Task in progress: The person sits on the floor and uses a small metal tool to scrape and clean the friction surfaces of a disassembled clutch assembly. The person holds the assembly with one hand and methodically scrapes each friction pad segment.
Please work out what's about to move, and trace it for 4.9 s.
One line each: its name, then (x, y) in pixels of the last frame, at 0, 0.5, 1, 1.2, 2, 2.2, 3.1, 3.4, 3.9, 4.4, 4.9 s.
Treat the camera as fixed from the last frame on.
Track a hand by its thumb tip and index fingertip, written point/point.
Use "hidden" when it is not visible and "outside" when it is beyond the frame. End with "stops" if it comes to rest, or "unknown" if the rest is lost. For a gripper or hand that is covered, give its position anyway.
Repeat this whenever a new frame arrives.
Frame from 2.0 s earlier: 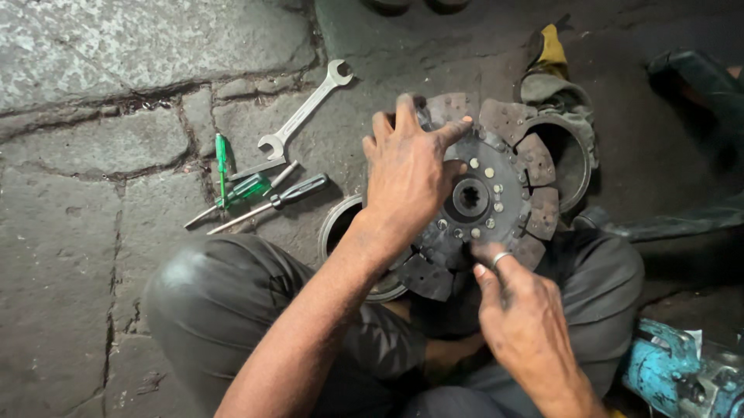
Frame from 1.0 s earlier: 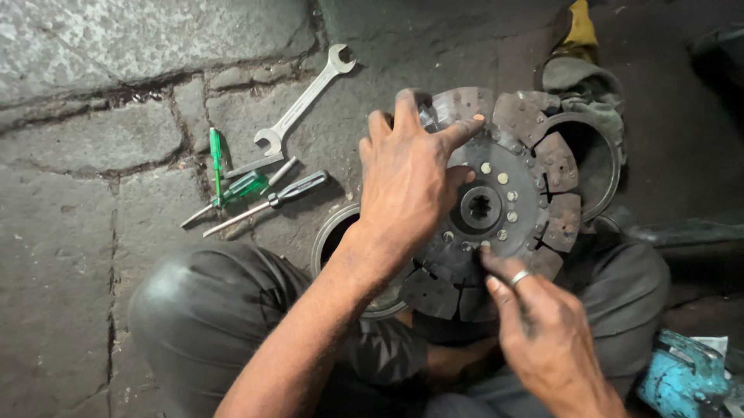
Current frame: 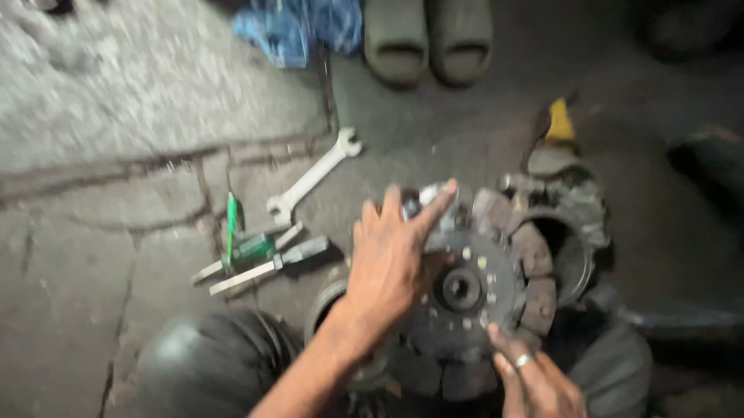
small metal scraper with green handle: (516, 369) (536, 375) (519, 396) (517, 380) (502, 377) (508, 395) (507, 401) (507, 414) (508, 402) (507, 405) (498, 390)
left hand: (445, 263)/(453, 190) (439, 271)/(433, 191) (439, 270)/(431, 195) stops
right hand: (502, 366)/(491, 341) (517, 380)/(507, 348) (511, 392)/(495, 347) (507, 387)/(492, 345) (503, 390)/(495, 354) (503, 390)/(493, 362) (508, 390)/(495, 363) (506, 392)/(497, 362) (505, 390)/(495, 360) (500, 385)/(496, 364) (503, 392)/(498, 359)

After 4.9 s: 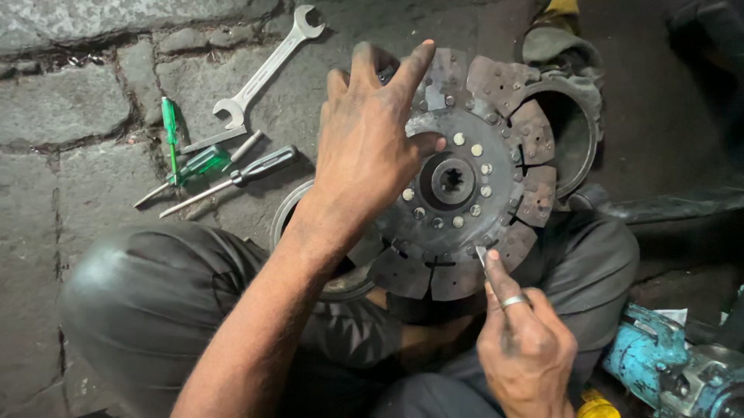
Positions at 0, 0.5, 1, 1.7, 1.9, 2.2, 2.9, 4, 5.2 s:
small metal scraper with green handle: (493, 283) (498, 284) (499, 288) (498, 292) (499, 293) (528, 248) (502, 242) (499, 244) (502, 253)
right hand: (497, 285)/(496, 252) (497, 282)/(496, 247) (492, 284)/(492, 250) (491, 286)/(490, 251) (493, 292)/(482, 258) (541, 268)/(487, 235) (523, 260)/(468, 236) (531, 283)/(460, 246) (515, 292)/(455, 253)

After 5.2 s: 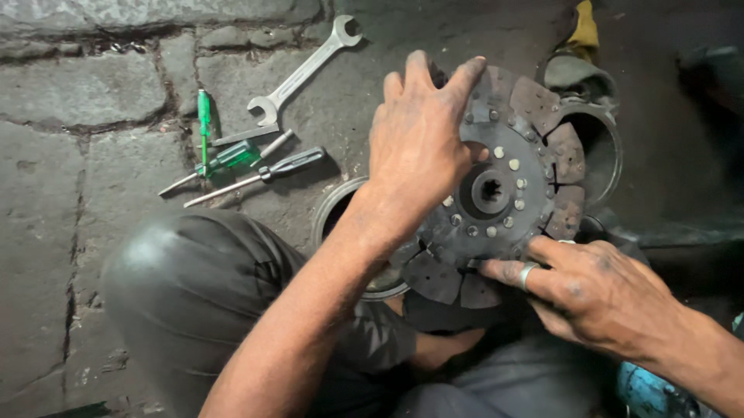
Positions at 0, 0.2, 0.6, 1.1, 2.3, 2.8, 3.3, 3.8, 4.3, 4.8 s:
small metal scraper with green handle: (525, 260) (522, 281) (520, 294) (502, 291) (492, 298) (497, 320) (499, 338) (504, 337) (507, 334) (494, 322)
right hand: (536, 299)/(479, 258) (536, 299)/(482, 258) (520, 313)/(486, 266) (494, 303)/(467, 250) (477, 301)/(468, 264) (476, 307)/(468, 277) (475, 314)/(468, 284) (479, 308)/(473, 279) (479, 307)/(474, 277) (476, 300)/(472, 270)

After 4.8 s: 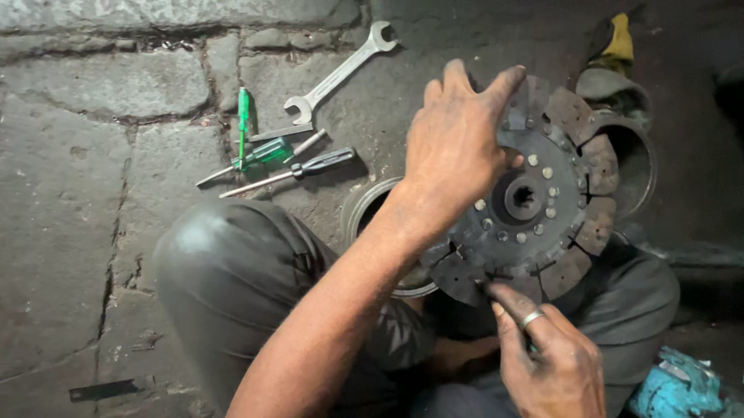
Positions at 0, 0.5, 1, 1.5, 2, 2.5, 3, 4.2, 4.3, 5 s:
small metal scraper with green handle: (520, 327) (525, 317) (518, 320) (516, 313) (509, 315) (513, 306) (518, 305) (501, 308) (500, 322) (497, 327)
right hand: (501, 305)/(499, 275) (501, 296)/(501, 266) (496, 296)/(497, 268) (494, 295)/(496, 267) (490, 299)/(491, 272) (495, 301)/(490, 271) (502, 305)/(488, 267) (490, 312)/(481, 279) (486, 315)/(475, 281) (488, 328)/(475, 289)

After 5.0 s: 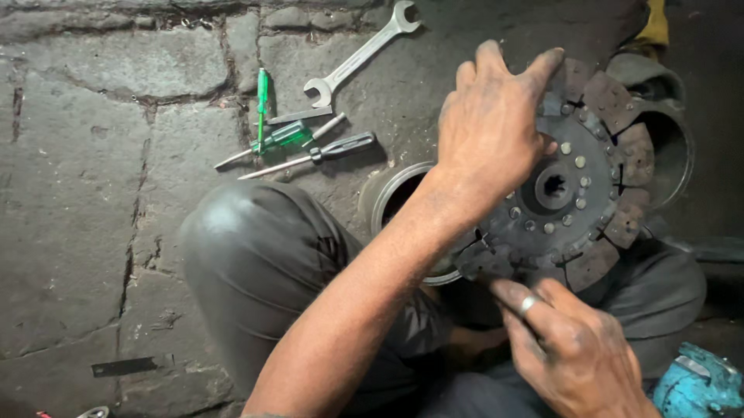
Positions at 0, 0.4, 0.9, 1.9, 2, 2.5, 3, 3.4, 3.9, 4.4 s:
small metal scraper with green handle: (521, 318) (516, 312) (526, 313) (517, 297) (515, 294) (523, 286) (533, 300) (531, 292) (528, 289) (526, 287)
right hand: (511, 319)/(499, 279) (507, 318)/(494, 279) (508, 310)/(499, 275) (501, 292)/(501, 269) (502, 291)/(500, 266) (510, 287)/(512, 263) stops

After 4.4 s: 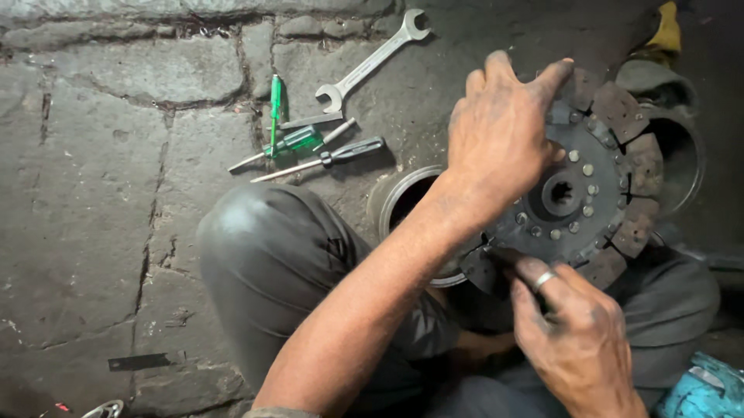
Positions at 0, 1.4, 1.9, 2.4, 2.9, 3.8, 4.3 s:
small metal scraper with green handle: (535, 293) (555, 317) (546, 330) (539, 340) (532, 342) (526, 318) (535, 321)
right hand: (523, 291)/(522, 265) (531, 307)/(529, 275) (527, 315)/(527, 284) (519, 319)/(520, 290) (514, 318)/(515, 289) (509, 317)/(509, 288) (520, 323)/(510, 282)

